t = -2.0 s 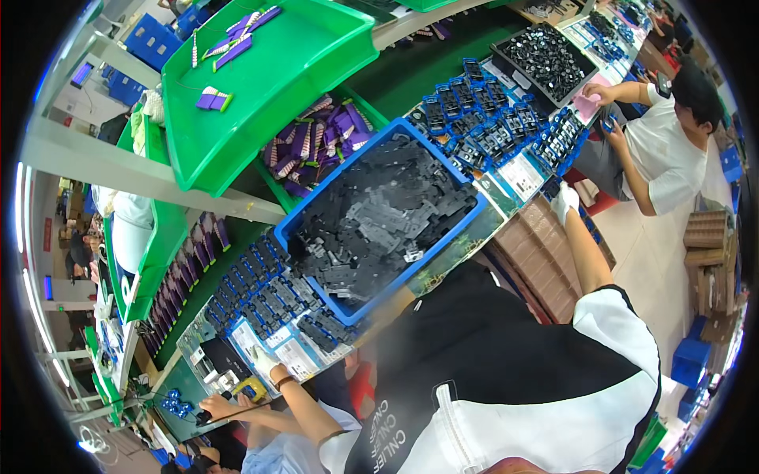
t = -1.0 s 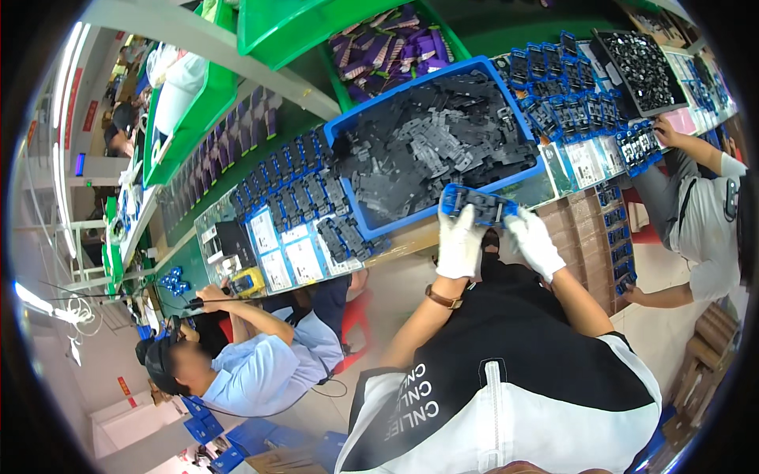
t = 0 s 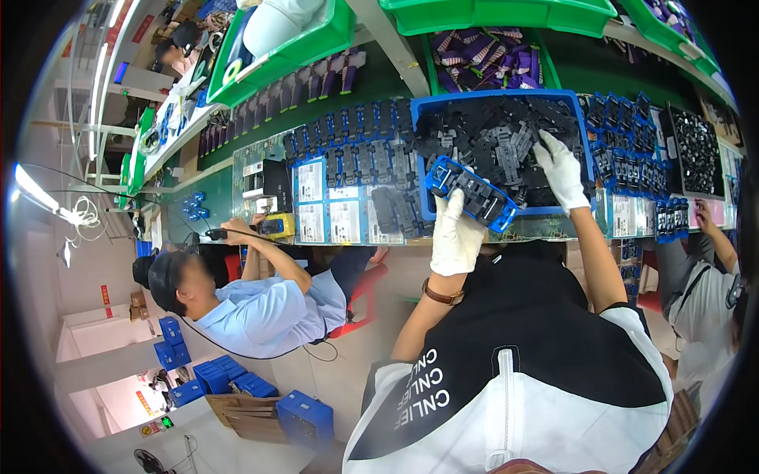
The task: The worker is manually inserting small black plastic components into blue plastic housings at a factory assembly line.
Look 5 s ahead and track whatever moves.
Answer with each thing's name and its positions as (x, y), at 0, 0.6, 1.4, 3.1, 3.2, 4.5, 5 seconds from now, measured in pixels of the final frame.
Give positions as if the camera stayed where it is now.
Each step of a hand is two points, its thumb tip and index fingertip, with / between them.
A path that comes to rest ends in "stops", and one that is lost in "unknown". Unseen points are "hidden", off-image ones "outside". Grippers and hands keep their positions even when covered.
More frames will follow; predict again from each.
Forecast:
blue toy car housing: (471, 193) (475, 200) (494, 242) (358, 215) (356, 221) hidden hidden
black plastic chassis plate: (534, 166) (476, 199) (493, 243) (358, 215) (356, 221) hidden hidden
blue toy car housing: hidden hidden hidden hidden hidden (526, 208) (474, 209)
left hand: (465, 196)/(447, 169) (449, 207)/(472, 187) (479, 238)/(477, 219) (344, 229)/(336, 225) (342, 230)/(334, 229) (519, 202)/(517, 183) (457, 196)/(466, 191)
right hand: (538, 150)/(543, 132) (488, 226)/(488, 199) (514, 270)/(523, 236) (593, 240)/(591, 237) (604, 240)/(600, 240) (555, 215)/(551, 204) (541, 176)/(540, 165)

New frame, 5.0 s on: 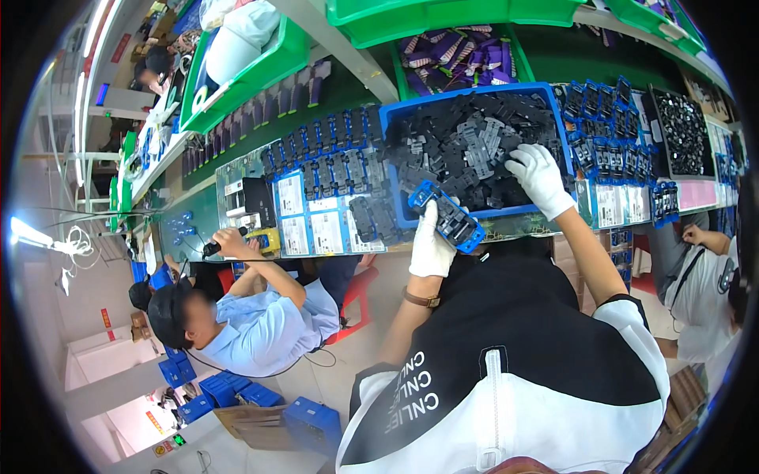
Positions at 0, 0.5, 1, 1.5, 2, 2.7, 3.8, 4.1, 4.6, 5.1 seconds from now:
blue toy car housing: (446, 216) (472, 221) (478, 239) (487, 254) (484, 232) (462, 184) (450, 218) (441, 244) (420, 248) (408, 236)
black plastic chassis plate: (508, 178) (520, 178) (511, 231) (501, 226) (486, 232) (463, 185) (448, 220) (440, 246) (419, 250) (408, 237)
left hand: (427, 204)/(437, 198) (458, 201)/(473, 189) (470, 217)/(487, 211) (470, 238)/(488, 224) (441, 227)/(481, 197) (421, 181)/(464, 154) (427, 204)/(425, 191) (420, 233)/(414, 221) (402, 243)/(393, 228) (404, 233)/(390, 220)
right hand: (517, 175)/(514, 164) (534, 173)/(531, 173) (527, 207)/(517, 196) (509, 242)/(515, 219) (494, 253)/(503, 229) (474, 209)/(480, 184) (475, 249)/(479, 214) (467, 271)/(468, 240) (446, 278)/(450, 238) (437, 263)/(441, 221)

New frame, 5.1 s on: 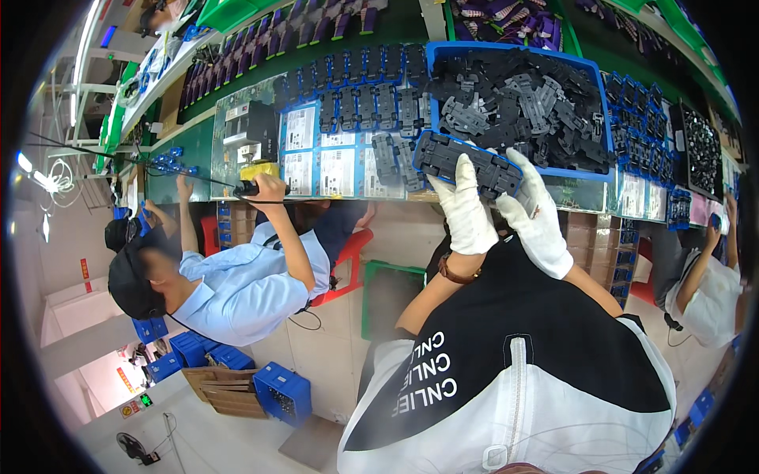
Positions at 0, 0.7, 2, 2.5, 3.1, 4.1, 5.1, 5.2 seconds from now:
blue toy car housing: (467, 164) (474, 146) (429, 141) (311, 141) (309, 124) (316, 121) stops
black plastic chassis plate: (467, 165) (474, 146) (424, 145) (311, 141) (309, 124) (316, 121) stops
blue toy car housing: hidden hidden hidden hidden hidden (613, 159) (491, 155) (492, 159)
left hand: (464, 159)/(442, 145) (473, 150)/(444, 130) (408, 141)/(414, 127) (312, 140)/(303, 143) (295, 134)/(292, 133) (438, 173)/(437, 168) (462, 139)/(479, 126) (462, 143)/(480, 129)
right hand: (504, 197)/(507, 153) (516, 171)/(521, 130) (515, 158)/(506, 141) (547, 178)/(540, 165) (572, 210)/(572, 200) (615, 164)/(614, 172) (540, 102)/(544, 106) (551, 97)/(554, 102)

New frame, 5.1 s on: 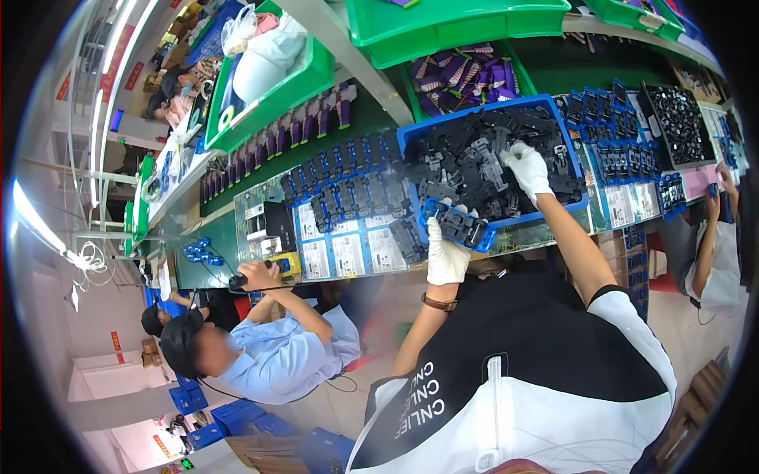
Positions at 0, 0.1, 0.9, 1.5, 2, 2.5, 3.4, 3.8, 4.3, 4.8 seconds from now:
blue toy car housing: (458, 225) (459, 229) (497, 252) (488, 214) (475, 200) (467, 207) (486, 258) (482, 264) (458, 236) (413, 236)
black plastic chassis plate: (508, 160) (511, 159) (510, 226) (491, 187) (475, 200) (467, 208) (486, 259) (482, 265) (456, 240) (412, 239)
left hand: (429, 220)/(445, 201) (428, 224)/(447, 204) (467, 243)/(486, 215) (432, 203)/(465, 178) (435, 206)/(466, 170) (459, 200)/(446, 180) (476, 253)/(474, 238) (468, 260)/(471, 240) (411, 229)/(428, 216) (380, 232)/(395, 218)
right hand: (503, 155)/(509, 156) (511, 147)/(516, 149) (523, 224)/(518, 212) (511, 200)/(504, 177) (495, 226)/(492, 190) (504, 221)/(509, 184) (517, 277)/(514, 246) (516, 278)/(511, 247) (487, 245)/(483, 225) (439, 237)/(435, 220)

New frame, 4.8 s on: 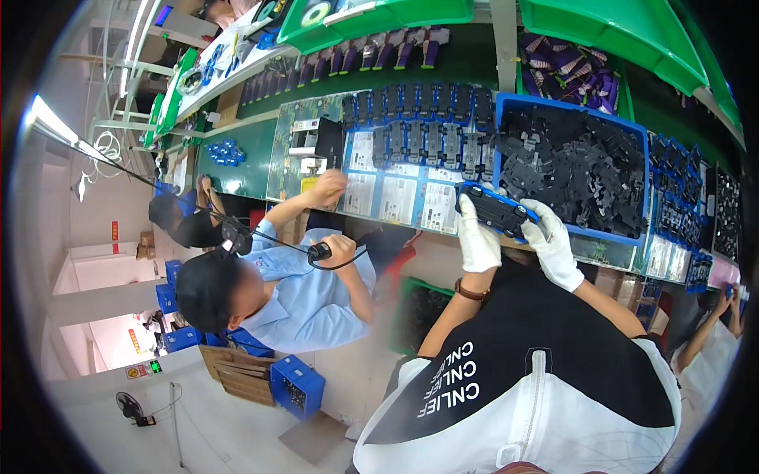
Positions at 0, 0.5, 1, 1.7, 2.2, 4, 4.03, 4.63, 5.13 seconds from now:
blue toy car housing: (498, 212) (493, 215) (491, 225) (358, 172) (360, 152) stops
black plastic chassis plate: (496, 214) (491, 217) (490, 226) (358, 172) (360, 152) stops
blue toy car housing: hidden hidden hidden hidden hidden (651, 251) (642, 242) (558, 214) (570, 250)
black plastic chassis plate: hidden hidden hidden hidden hidden hidden hidden (624, 193) (624, 211)
left hand: (466, 195)/(484, 186) (460, 195)/(471, 186) (488, 218)/(481, 199) (360, 172)/(348, 169) (368, 161)/(365, 151) (590, 250)/(594, 232) (602, 247)/(605, 228) (538, 195)/(551, 188) (554, 225)/(575, 217)
right hand: (525, 224)/(523, 204) (524, 228)/(519, 207) (523, 237)/(517, 215) (559, 248)/(556, 239) (595, 280)/(595, 275) (660, 276)/(660, 267) (651, 269)/(651, 258) (618, 195)/(630, 191) (639, 221)/(647, 220)

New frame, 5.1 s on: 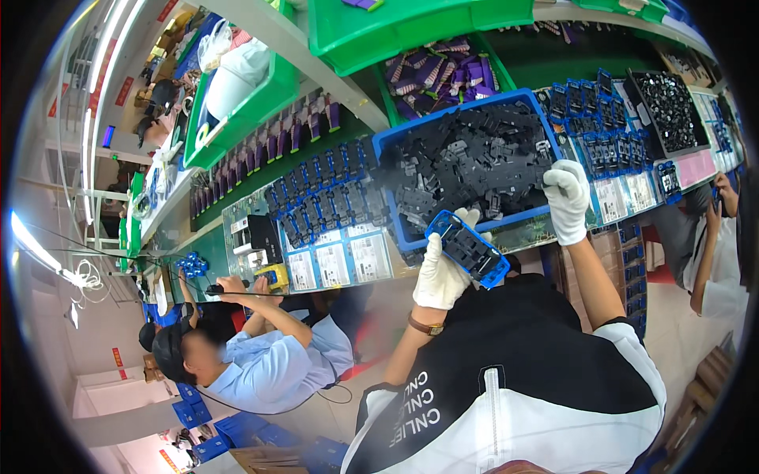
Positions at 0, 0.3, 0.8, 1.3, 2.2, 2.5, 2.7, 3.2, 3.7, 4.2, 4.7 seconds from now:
blue toy car housing: (467, 249) (475, 272) (476, 269) (456, 213) (449, 215) (462, 241) (462, 258) (383, 263) (369, 252) (371, 252) hidden
black plastic chassis plate: (523, 180) (506, 228) (501, 233) (477, 210) (449, 218) (462, 243) (461, 259) (383, 262) (369, 252) (371, 252) hidden
left hand: (431, 234)/(463, 215) (432, 261)/(467, 232) (433, 256)/(467, 232) (406, 212)/(447, 185) (437, 208)/(422, 187) (452, 233)/(439, 213) (452, 251)/(443, 233) (379, 259)/(373, 255) (368, 246)/(359, 242) (353, 265)/(354, 261) (340, 254)/(339, 246)
right hand: (546, 180)/(551, 174) (539, 227)/(545, 223) (516, 248)/(502, 228) (497, 235)/(499, 205) (499, 233)/(501, 186) (488, 263)/(487, 227) (488, 277)/(485, 243) (482, 268)/(484, 241) (561, 231)/(563, 221) (665, 211)/(659, 218) (660, 205)/(657, 205)

